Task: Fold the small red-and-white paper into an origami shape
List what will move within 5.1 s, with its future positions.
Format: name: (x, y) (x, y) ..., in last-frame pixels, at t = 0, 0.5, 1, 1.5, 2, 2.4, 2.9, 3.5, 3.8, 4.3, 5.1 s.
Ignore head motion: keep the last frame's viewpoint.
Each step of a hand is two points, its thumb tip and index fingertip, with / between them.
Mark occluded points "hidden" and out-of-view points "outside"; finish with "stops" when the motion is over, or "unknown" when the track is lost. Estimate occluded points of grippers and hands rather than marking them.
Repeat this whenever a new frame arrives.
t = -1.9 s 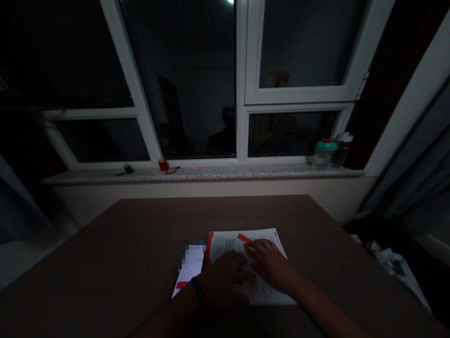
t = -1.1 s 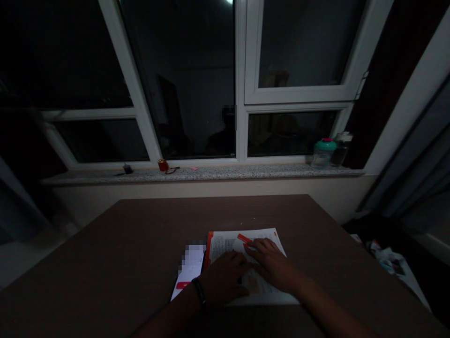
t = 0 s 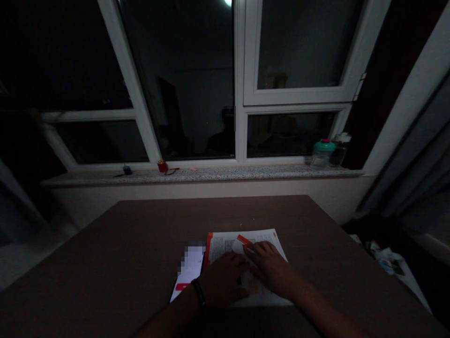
left hand: (250, 299)/(252, 274) (249, 298)/(254, 270) (248, 292)/(252, 269) (247, 292)/(253, 270) (246, 293)/(252, 270) (246, 291)/(253, 269) (246, 286)/(249, 276) (244, 285)/(247, 275) (244, 285)/(248, 276) (246, 289)/(252, 272) (246, 289)/(253, 272)
right hand: (253, 268)/(242, 250) (252, 266)/(241, 252) (267, 252)/(259, 246) (260, 267)/(253, 269) (257, 263)/(253, 267) (258, 255)/(252, 257) (256, 259)/(254, 265) (266, 251)/(258, 243) (270, 247)/(265, 247) (256, 260)/(256, 263) (260, 251)/(256, 255)

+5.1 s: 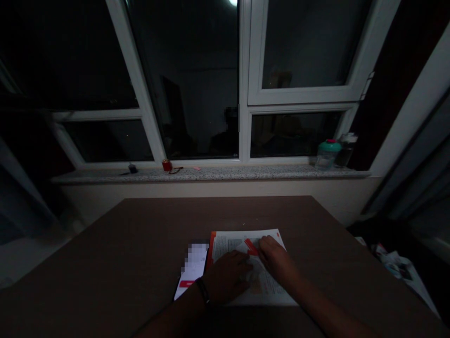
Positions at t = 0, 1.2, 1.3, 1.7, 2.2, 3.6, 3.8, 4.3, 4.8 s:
right hand: (263, 251)/(259, 255) (257, 270)/(259, 270) (256, 273)/(259, 273) (255, 265)/(260, 267) (255, 276)/(257, 275) (258, 276)/(257, 279) (260, 265)/(257, 268) (260, 265)/(258, 269) (262, 251)/(262, 256)

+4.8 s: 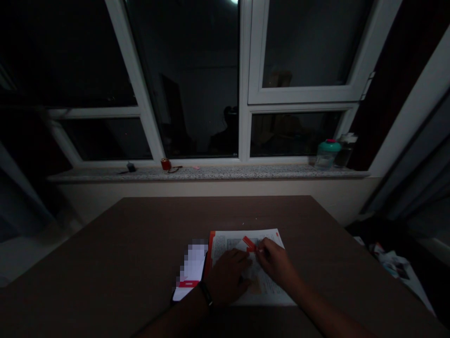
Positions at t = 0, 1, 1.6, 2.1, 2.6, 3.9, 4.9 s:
small red-and-white folded paper: (247, 251) (247, 251) (249, 254) (248, 257) (248, 257) (249, 257) (243, 263)
left hand: (250, 283)/(255, 264) (247, 285)/(252, 268) (247, 290)/(251, 269) (248, 291)/(250, 266) (248, 291)/(251, 268) (248, 292)/(251, 268) (238, 266)/(240, 261)
right hand: (261, 251)/(261, 256) (264, 248)/(263, 253) (263, 253)/(262, 257) (260, 260)/(260, 265) (261, 253)/(260, 259) (261, 251)/(261, 258) (261, 248)/(260, 250)

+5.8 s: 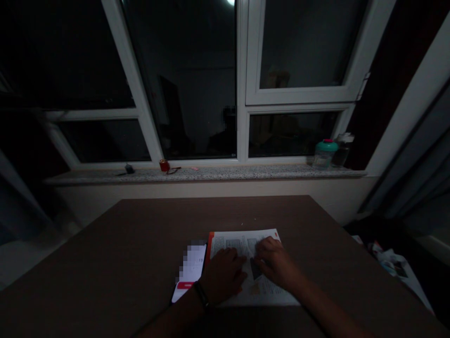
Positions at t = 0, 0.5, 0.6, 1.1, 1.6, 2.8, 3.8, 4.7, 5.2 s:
left hand: (244, 275)/(247, 264) (248, 285)/(247, 260) (248, 285)/(246, 258) (250, 284)/(247, 259) (242, 268)/(245, 256) (240, 263)/(246, 255) (233, 250)/(233, 264) (243, 277)/(250, 264) (242, 278)/(249, 263)
right hand: (257, 262)/(257, 266) (259, 277)/(250, 257) (259, 273)/(250, 255) (261, 270)/(251, 255) (259, 256)/(263, 264) (258, 253)/(258, 249) (256, 261)/(250, 256) (259, 261)/(255, 255) (259, 259)/(257, 254)

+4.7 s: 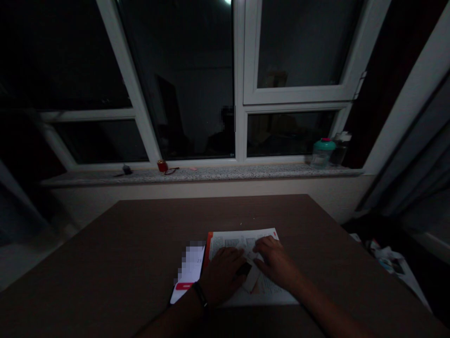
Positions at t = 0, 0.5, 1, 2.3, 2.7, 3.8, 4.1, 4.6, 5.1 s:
left hand: (242, 277)/(249, 263) (241, 278)/(248, 263) (243, 282)/(251, 265) (247, 287)/(250, 268) (242, 281)/(250, 269) (245, 282)/(250, 280) (244, 284)/(250, 281) (245, 281)/(255, 273) (245, 282)/(255, 277)
right hand: (258, 261)/(254, 255) (258, 258)/(256, 254) (254, 259)/(253, 256) (256, 271)/(250, 270) (257, 272)/(249, 270) (258, 267)/(248, 263) (258, 265)/(248, 258) (255, 267)/(246, 261) (257, 268)/(249, 260)

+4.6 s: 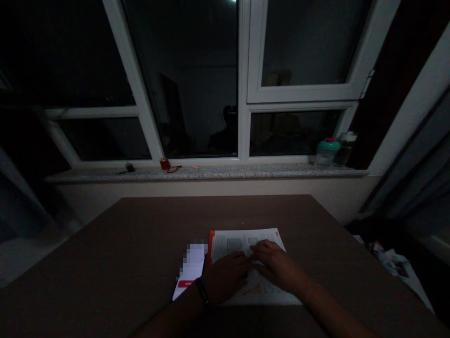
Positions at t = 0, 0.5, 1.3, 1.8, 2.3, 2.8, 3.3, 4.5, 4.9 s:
left hand: (246, 280)/(257, 272) (247, 282)/(256, 276) (246, 282)/(254, 276) (246, 283)/(254, 275) (247, 287)/(255, 274) (247, 288)/(255, 274) (247, 287)/(254, 274) (246, 289)/(254, 277) (247, 294)/(255, 274)
right hand: (257, 266)/(248, 261) (258, 268)/(250, 259) (258, 268)/(248, 259) (258, 269)/(249, 260) (259, 263)/(252, 254) (258, 264)/(250, 248) (257, 264)/(252, 258) (268, 276)/(264, 284) (270, 253)/(264, 250)

